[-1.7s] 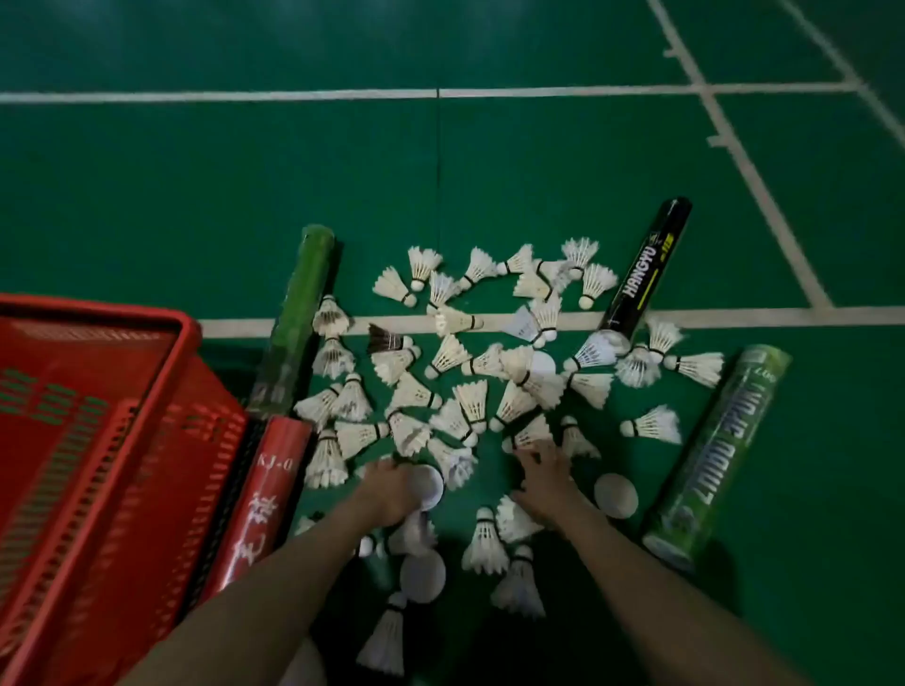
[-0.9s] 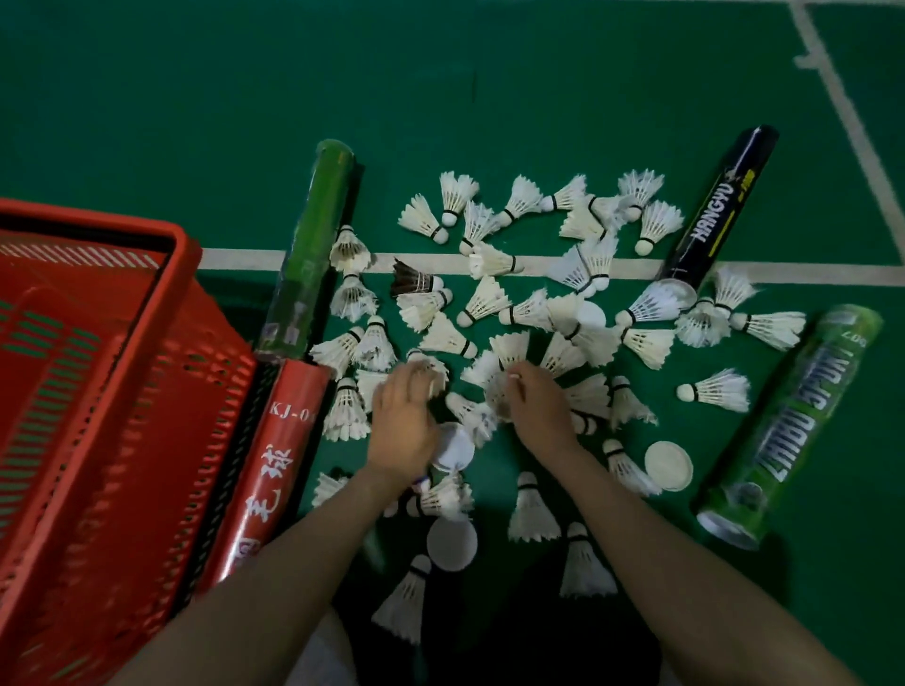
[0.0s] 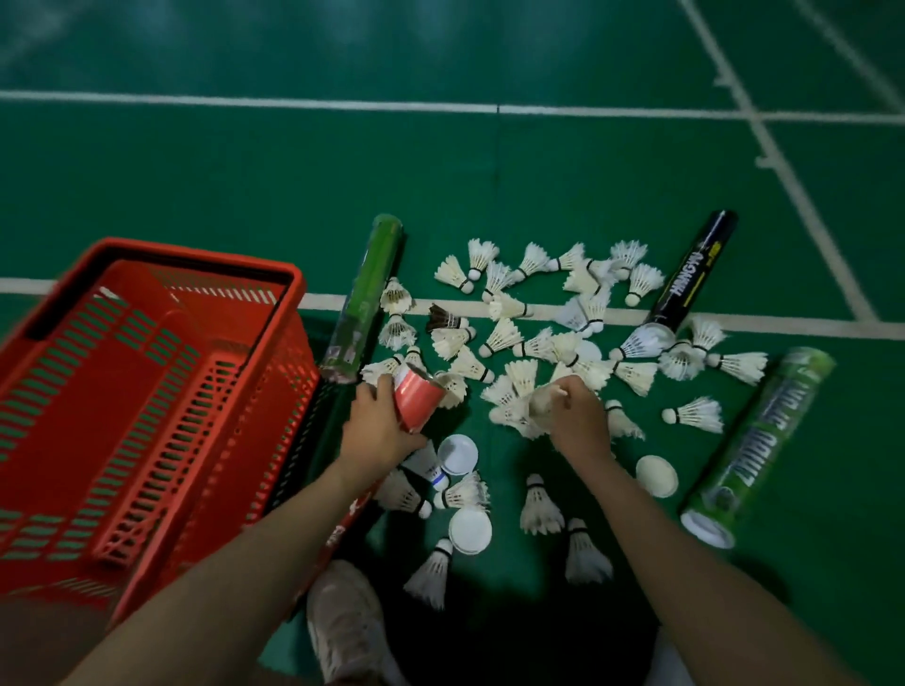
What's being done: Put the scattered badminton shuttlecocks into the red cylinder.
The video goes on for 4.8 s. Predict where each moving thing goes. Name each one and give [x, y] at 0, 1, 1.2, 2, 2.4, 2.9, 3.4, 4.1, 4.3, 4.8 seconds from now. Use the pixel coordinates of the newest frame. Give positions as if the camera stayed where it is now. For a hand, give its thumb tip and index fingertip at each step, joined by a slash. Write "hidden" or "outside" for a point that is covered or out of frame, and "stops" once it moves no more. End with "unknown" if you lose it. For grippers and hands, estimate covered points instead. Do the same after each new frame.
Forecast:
red shuttlecock tube: [361, 481] [448, 394] [453, 387] [422, 462] [416, 448] [405, 447] [411, 438] [375, 394] [385, 407] [422, 440]
white feather shuttlecock: [546, 403] [622, 259] [584, 286] [557, 394] hidden hidden hidden hidden hidden hidden
white feather shuttlecock: [515, 416] [515, 416] [515, 416] [515, 416] [569, 429] [509, 384] [538, 353] hidden hidden hidden
left hand: [426, 441]/[393, 386] [499, 409]/[514, 321] [509, 395]/[523, 303] [521, 461]/[522, 359] [502, 455]/[498, 384] [485, 431]/[477, 380] [508, 421]/[497, 348] [515, 331]/[510, 256] [520, 349]/[506, 291] [521, 387]/[501, 345]
right hand: [560, 394]/[549, 394] [664, 236]/[642, 227] [614, 246]/[587, 244] [568, 373]/[571, 361] [579, 428]/[579, 416] [527, 372]/[517, 356] [552, 340]/[547, 330] [581, 237]/[565, 247] [567, 289]/[560, 296] [567, 375]/[566, 359]

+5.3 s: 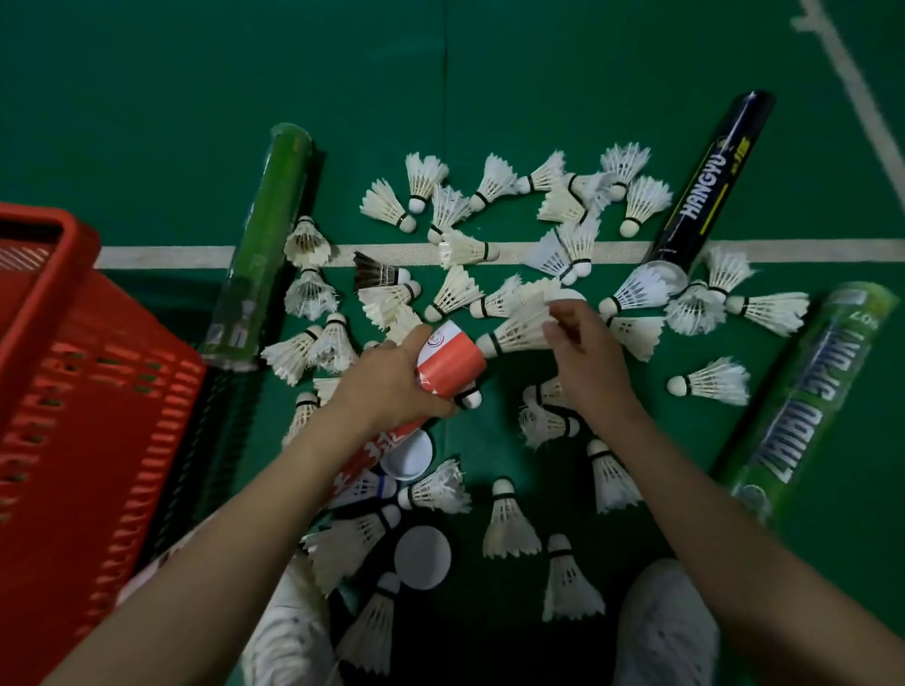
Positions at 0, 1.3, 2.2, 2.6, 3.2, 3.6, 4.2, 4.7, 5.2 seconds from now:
red shuttlecock tube: [311, 481] [301, 481] [302, 472] [295, 461] [324, 453] [319, 456] [324, 442] [320, 450] [299, 456]
white feather shuttlecock: hidden [546, 337] [461, 358] hidden hidden hidden hidden hidden hidden
white feather shuttlecock: [542, 294] [542, 294] [542, 294] [543, 296] [480, 324] hidden hidden hidden hidden
white feather shuttlecock: [499, 300] [499, 300] [499, 300] [499, 300] [499, 300] [510, 300] [512, 305] [481, 315] hidden
left hand: [457, 406]/[434, 324] [449, 424]/[427, 330] [443, 419]/[407, 365] [433, 395]/[395, 348] [472, 397]/[431, 327] [467, 396]/[430, 329] [458, 378]/[421, 315] [457, 387]/[421, 309] [446, 386]/[412, 308]
right hand: [547, 318]/[541, 303] [531, 343]/[559, 323] [475, 313]/[470, 308] [481, 304]/[489, 290] [491, 318]/[480, 301] [501, 307]/[498, 289] [522, 280]/[525, 282] [500, 296]/[490, 280] [469, 303]/[457, 284]

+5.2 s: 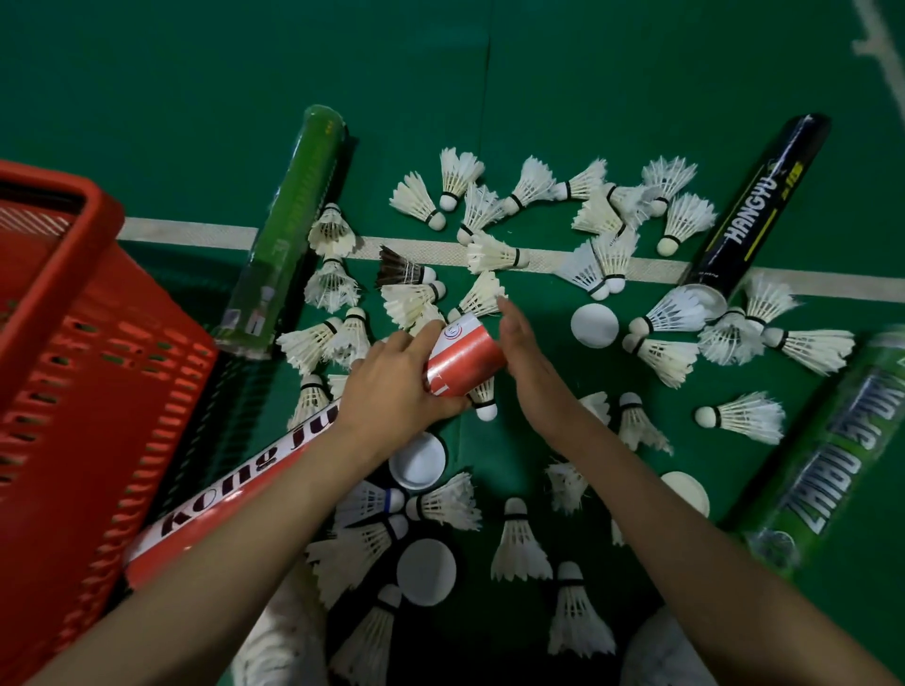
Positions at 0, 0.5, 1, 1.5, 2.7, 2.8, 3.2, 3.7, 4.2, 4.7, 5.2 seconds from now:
red shuttlecock tube: [311, 460] [295, 452] [280, 460] [271, 487] [315, 492] [321, 486] [303, 480] [271, 498] [310, 479] [306, 476] [281, 466]
white feather shuttlecock: [481, 296] [479, 294] [506, 293] hidden hidden hidden hidden hidden hidden hidden hidden
white feather shuttlecock: [482, 397] [482, 397] [482, 397] [482, 397] [532, 327] [509, 333] hidden hidden hidden hidden hidden
white feather shuttlecock: hidden [448, 390] [448, 390] [448, 390] [448, 390] [448, 390] [448, 390] [480, 391] [515, 363] [487, 353] hidden
white feather shuttlecock: [428, 318] [428, 318] [428, 318] [428, 318] [428, 318] [428, 318] [428, 318] [428, 318] [428, 318] [428, 318] [420, 359]
left hand: [470, 399]/[441, 313] [447, 367]/[412, 311] [450, 377]/[417, 309] [443, 407]/[413, 326] [483, 417]/[450, 332] [488, 417]/[459, 330] [472, 421]/[443, 330] [433, 430]/[407, 351] [464, 435]/[444, 342] [461, 423]/[439, 332] [404, 380]/[371, 327]
right hand: [508, 317]/[492, 292] [482, 298]/[480, 284] [528, 286]/[526, 262] [466, 325]/[442, 307] [548, 323]/[547, 298] [526, 332]/[516, 305] [508, 328]/[495, 299] [481, 382]/[481, 371] [528, 346]/[529, 308] [508, 327]/[483, 314] [444, 342]/[418, 311]

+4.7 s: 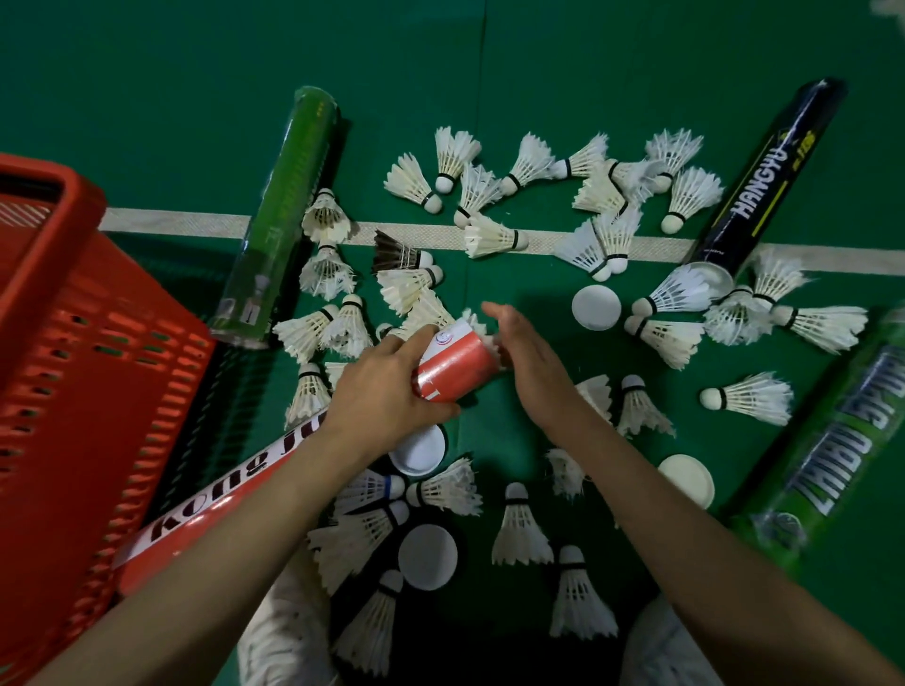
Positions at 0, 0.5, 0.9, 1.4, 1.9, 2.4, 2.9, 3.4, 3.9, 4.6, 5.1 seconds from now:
red shuttlecock tube: [304, 464] [279, 455] [270, 461] [290, 471] [266, 500] [231, 532] [276, 529] [314, 513] [287, 530] [286, 512] [317, 481]
white feather shuttlecock: [428, 314] [420, 347] [486, 328] [506, 328] hidden hidden hidden hidden hidden hidden hidden
white feather shuttlecock: [447, 489] [447, 489] [447, 489] [447, 489] [447, 489] [441, 488] [483, 375] hidden hidden hidden hidden
white feather shuttlecock: [520, 528] [520, 528] [520, 528] [520, 528] [520, 528] [520, 528] [520, 528] [520, 528] [518, 527] [526, 389] hidden
left hand: [460, 408]/[436, 317] [401, 367]/[367, 314] [415, 380]/[387, 316] [453, 408]/[433, 319] [440, 436]/[418, 341] [406, 454]/[379, 367] [448, 460]/[427, 368] [485, 469]/[471, 378] [459, 492]/[453, 410] [449, 455]/[430, 374] [470, 451]/[461, 358]
right hand: [505, 310]/[481, 297] [442, 328]/[416, 296] [488, 322]/[493, 305] [533, 318]/[528, 304] [475, 366]/[472, 332] [434, 482]/[458, 431] [491, 370]/[487, 333] [517, 372]/[502, 342] [506, 486]/[536, 454] [517, 381]/[528, 370] [490, 317]/[458, 312]

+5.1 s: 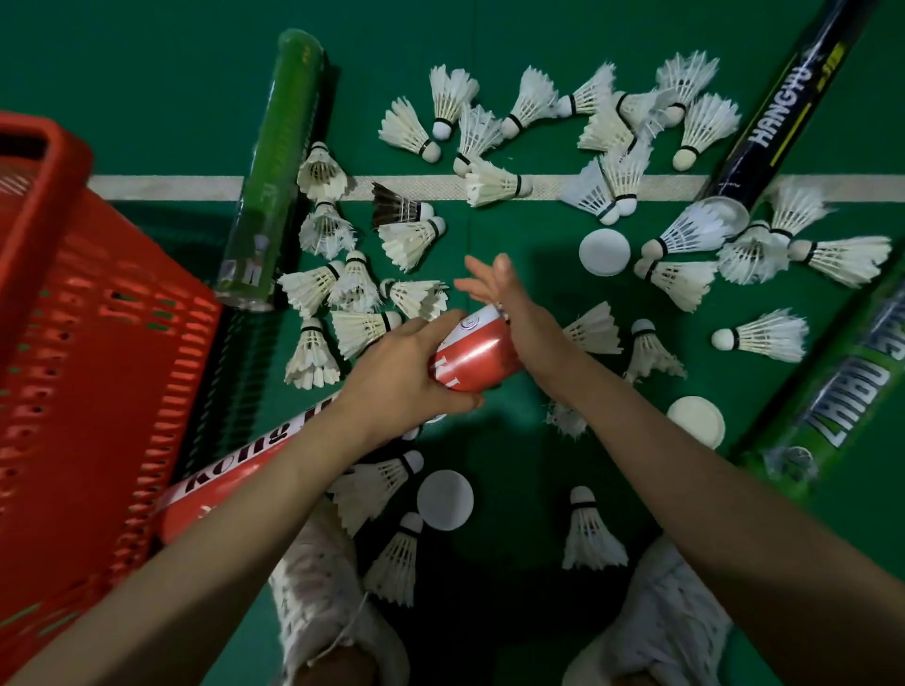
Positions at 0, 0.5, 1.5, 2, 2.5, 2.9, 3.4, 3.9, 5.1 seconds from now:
red shuttlecock tube: [332, 431] [267, 503] [268, 516] [326, 457] [328, 442] [331, 441] [330, 431] [327, 427] [337, 427]
white feather shuttlecock: [372, 487] [372, 487] [458, 374] [496, 314] [506, 316] [494, 331] [547, 286] [481, 293] [574, 301]
left hand: [481, 398]/[469, 307] [417, 426]/[389, 349] [398, 423]/[356, 345] [451, 398]/[429, 305] [442, 416]/[454, 323] [442, 414]/[455, 331] [454, 391]/[439, 290] [457, 383]/[442, 310] [477, 389]/[448, 315]
right hand: [496, 261]/[464, 260] [460, 396]/[466, 393] [463, 407]/[471, 347] [496, 341]/[503, 291] [514, 343]/[516, 268] [491, 356]/[478, 294] [527, 291]/[544, 260] [500, 299]/[483, 291] [585, 302]/[603, 270]

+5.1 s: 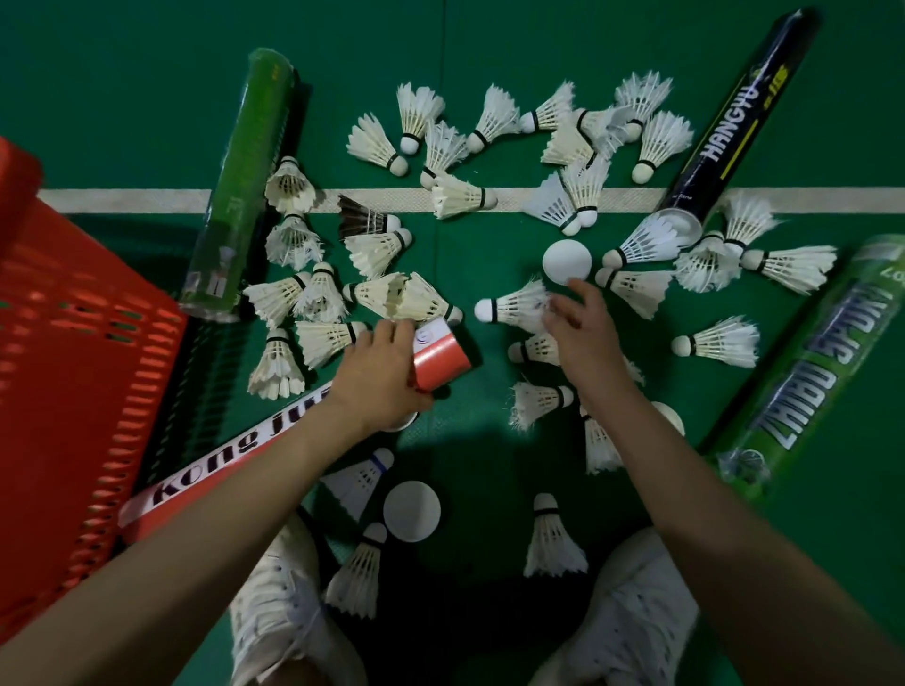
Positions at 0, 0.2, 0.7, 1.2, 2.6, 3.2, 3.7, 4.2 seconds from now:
red shuttlecock tube: [294, 436] [265, 447] [221, 439] [232, 448] [232, 461] [227, 452] [197, 478] [220, 492]
white tube lid: [400, 417] [400, 417] [383, 410] [423, 315] [397, 304] [395, 304] [387, 326] [354, 351]
white feather shuttlecock: [516, 307] [522, 270] [503, 236] stops
left hand: [436, 396]/[409, 323] [397, 404]/[373, 335] [369, 377]/[321, 313] [390, 387]/[343, 329] [414, 371]/[367, 323] [398, 366]/[353, 316] [397, 399]/[350, 336] [357, 392]/[344, 333]
right hand: [541, 310]/[559, 278] [503, 329]/[509, 303] [386, 433]/[370, 384] [426, 302]/[414, 270] [407, 286]/[395, 269] [373, 295]/[412, 278] [369, 318]/[373, 315] [393, 375]/[394, 366]

